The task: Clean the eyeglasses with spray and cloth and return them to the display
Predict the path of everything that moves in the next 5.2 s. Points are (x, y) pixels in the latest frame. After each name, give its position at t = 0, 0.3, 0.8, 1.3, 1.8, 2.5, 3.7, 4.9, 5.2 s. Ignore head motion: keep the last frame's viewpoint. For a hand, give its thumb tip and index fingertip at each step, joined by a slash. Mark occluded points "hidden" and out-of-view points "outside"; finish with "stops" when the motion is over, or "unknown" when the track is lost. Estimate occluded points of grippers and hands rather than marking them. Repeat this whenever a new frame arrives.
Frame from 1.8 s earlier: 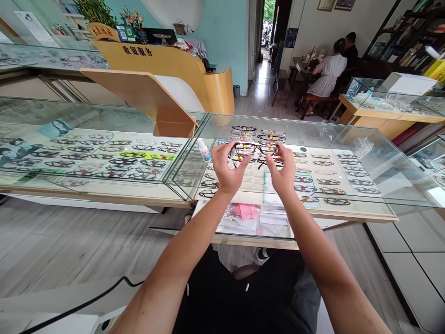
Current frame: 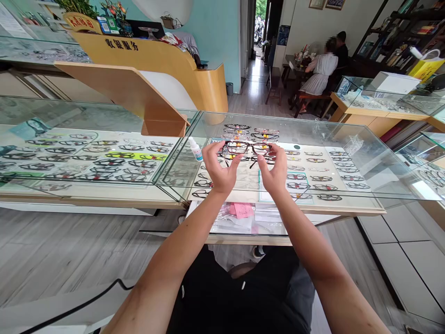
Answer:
left hand: (242, 155)/(223, 143) (242, 154)/(223, 143) (242, 154)/(226, 141) (242, 153)/(229, 142) (242, 154)/(224, 140) (245, 156)/(227, 141) (252, 164)/(245, 146) (250, 157)/(248, 159) (244, 157)/(241, 157)
right hand: (260, 157)/(267, 144) (260, 156)/(267, 145) (261, 156)/(271, 142) (262, 155)/(271, 141) (269, 154)/(274, 139) (274, 149)/(267, 144) (257, 159)/(256, 160) (251, 163)/(247, 158) (292, 146)/(284, 146)

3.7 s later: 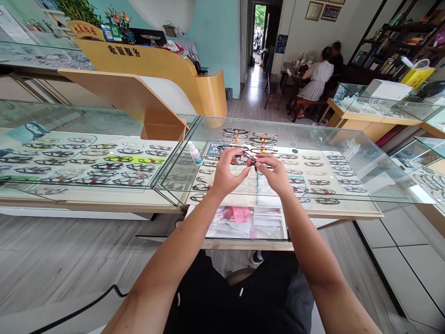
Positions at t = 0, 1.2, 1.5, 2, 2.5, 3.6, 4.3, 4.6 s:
dark red-brown eyeglasses: (248, 160) (246, 153) (242, 157) (255, 119) (239, 122) stops
left hand: (250, 168)/(243, 151) (248, 161)/(246, 163) (242, 161)/(239, 161) (245, 122)/(246, 123) (233, 120)/(236, 119) (241, 131)/(238, 132) (172, 167)/(165, 164) (174, 166)/(166, 161)
right hand: (255, 164)/(254, 164) (249, 167)/(245, 163) (289, 150)/(282, 151) (308, 170)/(312, 165) (308, 170)/(313, 164) (309, 169)/(314, 163) (305, 154)/(306, 153) (274, 136)/(273, 138)

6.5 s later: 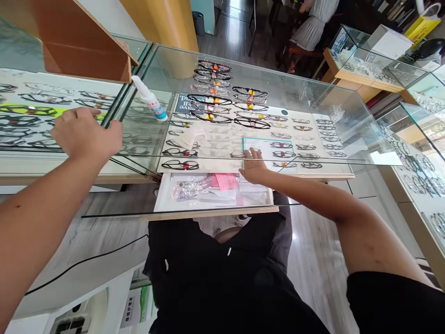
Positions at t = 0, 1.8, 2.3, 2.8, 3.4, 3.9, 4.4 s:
left hand: (122, 121)/(96, 114) (116, 121)/(95, 113) stops

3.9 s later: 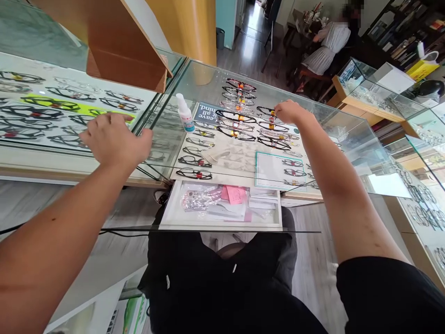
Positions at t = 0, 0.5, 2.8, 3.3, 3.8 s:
left hand: (147, 130)/(130, 121) (148, 128)/(129, 121) (146, 131)/(128, 122) (152, 126)/(122, 115) (155, 124)/(124, 114)

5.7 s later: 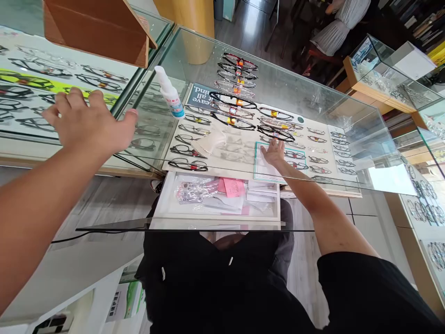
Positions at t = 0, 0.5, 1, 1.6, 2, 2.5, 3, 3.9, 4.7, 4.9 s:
thin dark eyeglasses with yellow tag: (275, 114) (275, 114) (275, 114) (274, 113) (285, 104) (262, 201) (273, 153) stops
right hand: (262, 146)/(272, 140) (263, 145)/(271, 141) (236, 195)/(247, 200) (271, 115)/(271, 117) (282, 123)/(278, 108) (264, 215)/(254, 202) (266, 159)/(270, 152) (258, 174)/(261, 171) (280, 127)/(276, 132) (277, 122)/(276, 128)

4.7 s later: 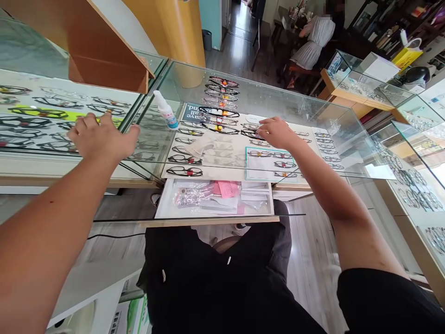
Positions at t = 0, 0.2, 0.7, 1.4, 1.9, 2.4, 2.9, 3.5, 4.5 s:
pale translucent eyeglasses with yellow tag: (258, 128) (256, 127) (259, 122) (261, 171) (262, 164) (259, 163) stops
black oval eyeglasses: (256, 135) (256, 135) (256, 135) (256, 135) (256, 135) (256, 135) (256, 135) (261, 138) (264, 173)
left hand: (140, 122)/(110, 116) (139, 122)/(109, 115) (138, 123)/(108, 116) (135, 126)/(108, 120) (157, 129)/(134, 120) (142, 125)/(113, 119) (139, 125)/(110, 118) stops
right hand: (259, 129)/(258, 134) (257, 126)/(258, 131) (257, 122)/(255, 126) (259, 180)/(260, 176) (259, 172)/(262, 165) (256, 181)/(256, 176) (254, 152)/(252, 149) (263, 149)/(258, 145) (257, 185)/(261, 176)

